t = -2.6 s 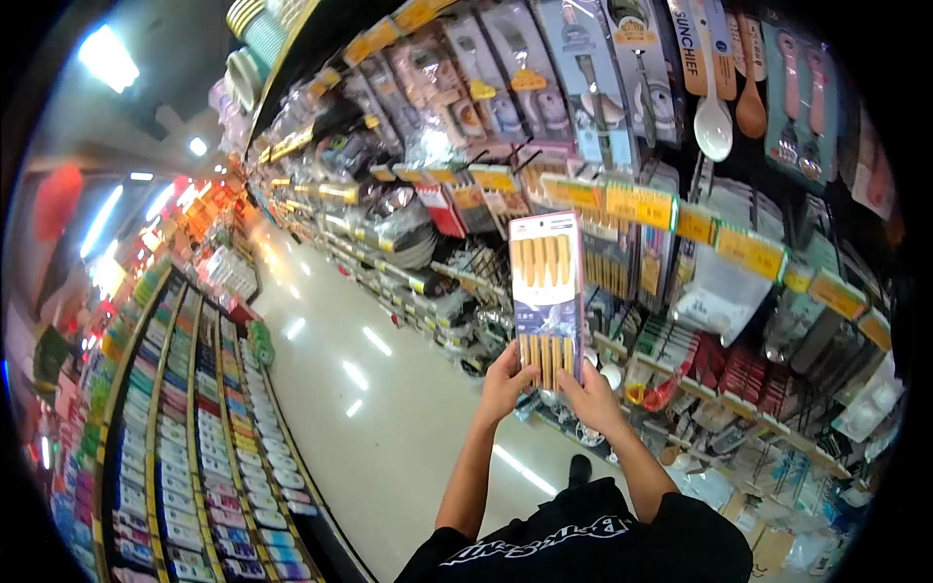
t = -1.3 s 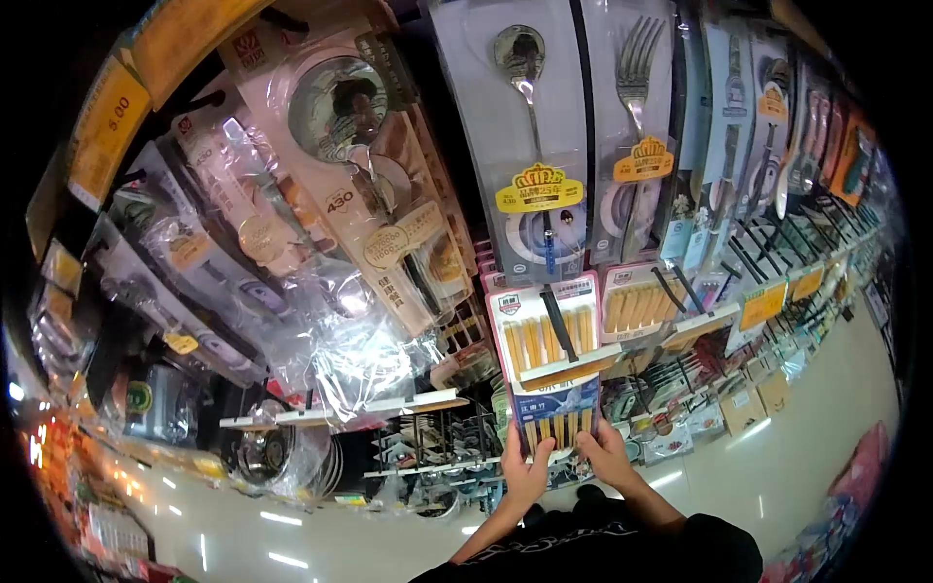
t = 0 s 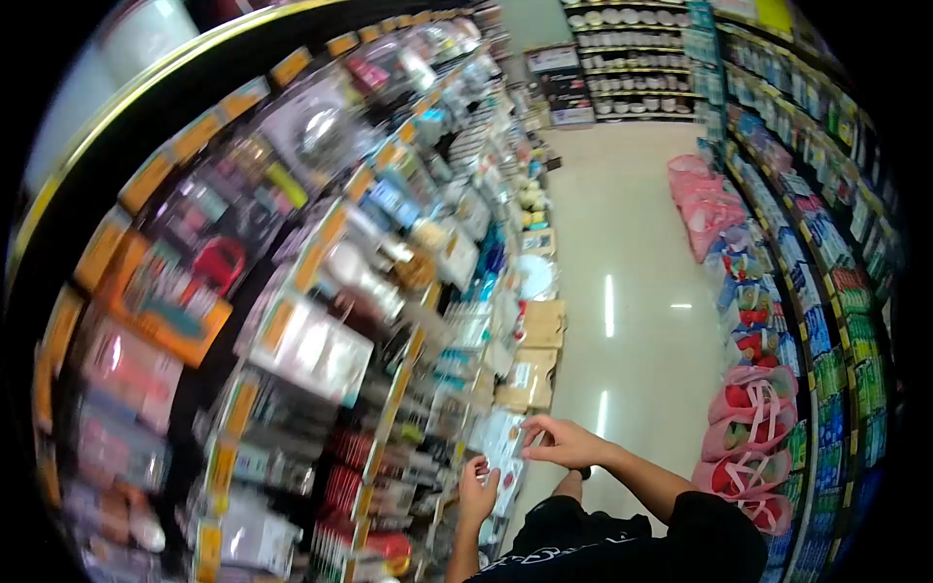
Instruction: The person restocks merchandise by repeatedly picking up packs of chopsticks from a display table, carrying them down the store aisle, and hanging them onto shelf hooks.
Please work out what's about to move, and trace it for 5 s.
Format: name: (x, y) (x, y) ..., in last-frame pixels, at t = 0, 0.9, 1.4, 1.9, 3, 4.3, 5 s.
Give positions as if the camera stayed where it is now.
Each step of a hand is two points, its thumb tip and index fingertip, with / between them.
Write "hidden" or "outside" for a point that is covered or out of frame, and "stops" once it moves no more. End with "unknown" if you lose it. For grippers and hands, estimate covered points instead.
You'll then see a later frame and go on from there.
left hand: (498, 470)/(485, 458) (588, 229)/(581, 230) (582, 170)/(574, 175) (567, 106)/(564, 108) (555, 99)/(555, 103) (550, 44)/(547, 44) (559, 48)/(557, 49)
right hand: (529, 453)/(529, 429) (641, 203)/(650, 203) (614, 148)/(619, 150) (653, 184)/(657, 187) (612, 121)/(614, 122) (554, 42)/(555, 39) (565, 48)/(566, 49)

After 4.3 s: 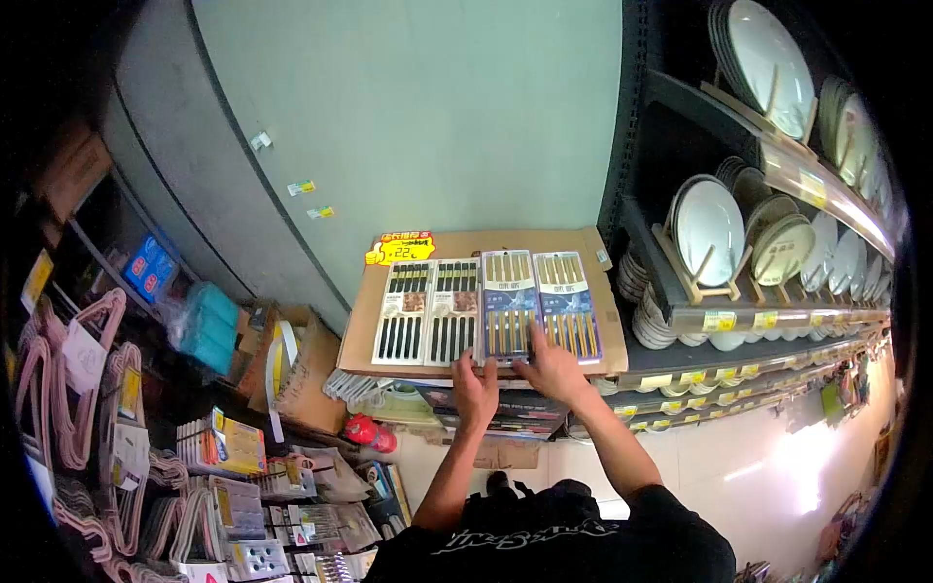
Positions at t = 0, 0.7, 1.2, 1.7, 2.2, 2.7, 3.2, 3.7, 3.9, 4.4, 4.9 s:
pack of bamboo chopsticks: (509, 305) (533, 415) outside hidden hidden hidden hidden hidden hidden hidden hidden
left hand: (493, 364)/(476, 354) (537, 477)/(524, 462) outside unknown
right hand: (522, 364)/(536, 326) (570, 459)/(574, 451) outside outside unknown

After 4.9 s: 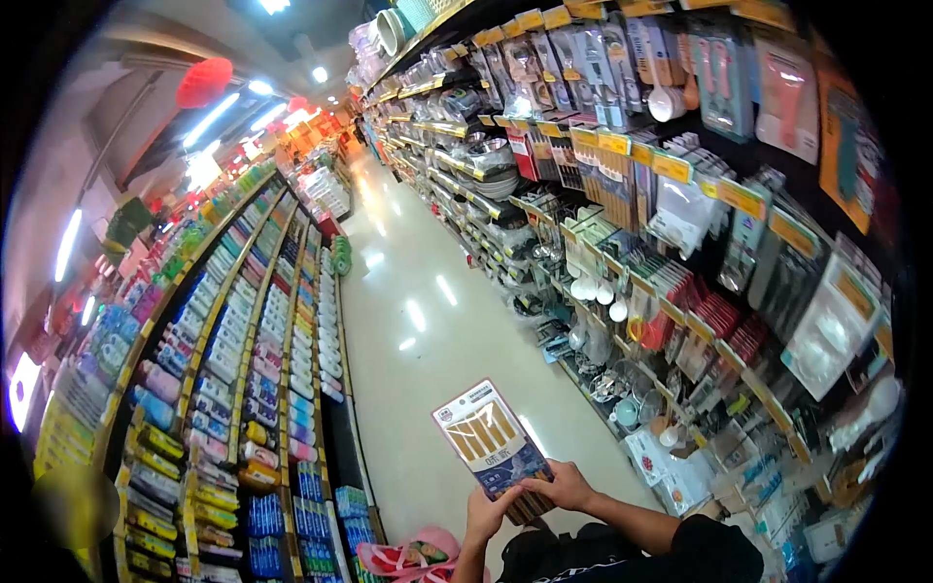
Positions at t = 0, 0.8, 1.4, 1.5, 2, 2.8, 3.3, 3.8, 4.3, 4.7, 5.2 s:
pack of bamboo chopsticks: (494, 447) (567, 205) (559, 173) (562, 172) (568, 167) (586, 173) hidden hidden hidden hidden hidden
left hand: (521, 488)/(517, 482) (560, 242)/(559, 236) (557, 215)/(556, 203) (558, 211)/(556, 201) (556, 194)/(559, 186) (586, 264)/(587, 253) (572, 494)/(572, 503) outside unknown
right hand: (528, 484)/(532, 472) (567, 241)/(575, 243) (562, 206)/(573, 212) (561, 204)/(574, 211) (558, 197)/(570, 201) (563, 327)/(590, 340) (563, 458)/(573, 463) outside unknown

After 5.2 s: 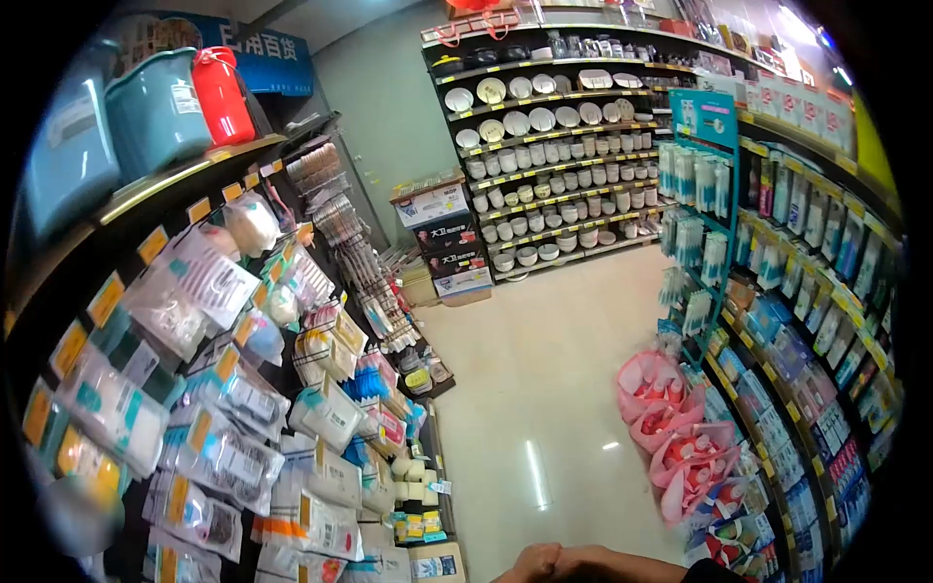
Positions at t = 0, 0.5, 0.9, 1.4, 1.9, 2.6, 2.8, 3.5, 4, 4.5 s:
pack of bamboo chopsticks: hidden hidden hidden (446, 175) (446, 175) (446, 175) (446, 175) (450, 185) (456, 228) (479, 268)
left hand: (557, 558)/(552, 558) (513, 426)/(511, 427) (488, 319)/(485, 323) (487, 283)/(487, 285) (466, 250)/(465, 251) (452, 196)/(448, 198) (443, 178)/(437, 179) (454, 186)/(452, 189) (481, 217)/(478, 221) (501, 249)/(499, 255)
right hand: (542, 581)/(535, 576) (497, 416)/(492, 418) (473, 338)/(469, 343) (483, 292)/(482, 295) (462, 250)/(465, 254) (456, 199)/(456, 197) (456, 176)/(457, 174) (463, 184)/(462, 182) (472, 218)/(461, 219) (485, 254)/(480, 257)

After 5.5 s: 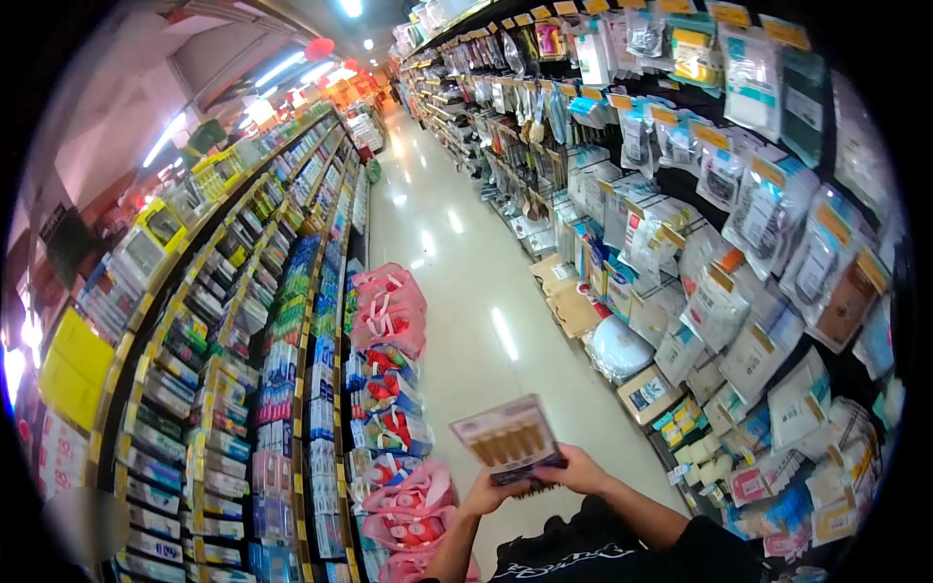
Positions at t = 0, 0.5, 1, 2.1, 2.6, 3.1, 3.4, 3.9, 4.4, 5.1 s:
pack of bamboo chopsticks: (510, 443) (520, 283) (456, 231) (428, 153) (431, 138) (456, 106) (460, 92) (464, 89) stops
left hand: (527, 486)/(528, 470) (536, 315)/(532, 312) (477, 251)/(474, 251) (439, 167)/(439, 170) (434, 149)/(436, 153) (456, 119)/(457, 119) (461, 105)/(462, 104) (462, 102)/(464, 100) (463, 97)/(467, 97) (464, 112)/(466, 109)
right hand: (537, 477)/(533, 462) (538, 299)/(540, 299) (475, 239)/(480, 240) (436, 159)/(443, 161) (433, 146)/(440, 147) (459, 112)/(461, 112) (462, 98)/(465, 97) (463, 96)/(469, 95) (464, 95)/(470, 94) (447, 129)/(455, 133)

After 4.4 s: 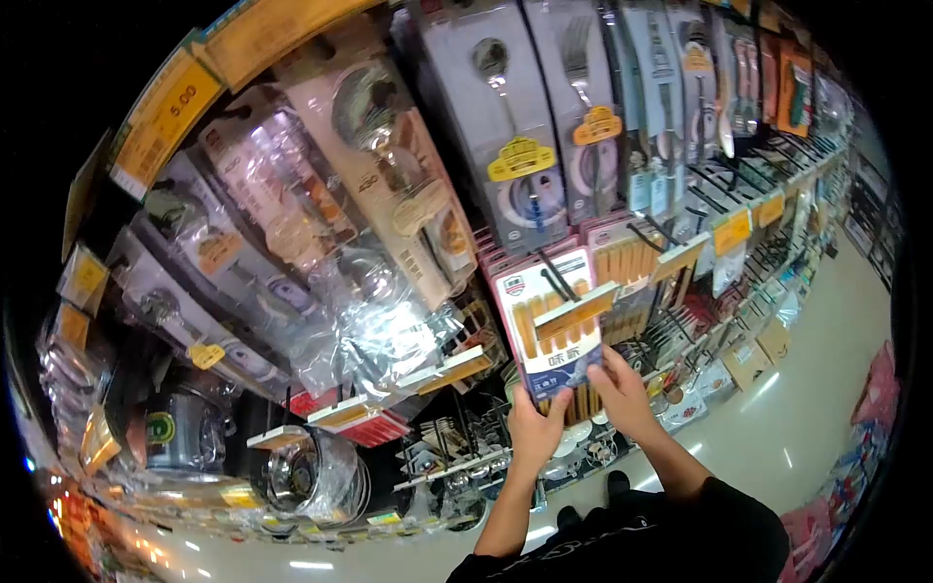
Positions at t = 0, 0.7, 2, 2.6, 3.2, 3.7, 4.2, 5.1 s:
pack of bamboo chopsticks: (553, 329) (583, 322) hidden hidden hidden hidden hidden hidden
left hand: (568, 389)/(539, 384) (706, 380)/(692, 370) (856, 332)/(853, 335) (837, 323)/(833, 325) (868, 256)/(866, 258) (857, 256)/(855, 256) (860, 232)/(858, 234) (859, 208)/(858, 209)
right hand: (595, 372)/(591, 346) (730, 461)/(730, 440) (835, 443)/(833, 447) (879, 329)/(877, 335) (880, 348)/(876, 353) (885, 284)/(885, 289) (882, 272)/(882, 274) (877, 239)/(878, 241)

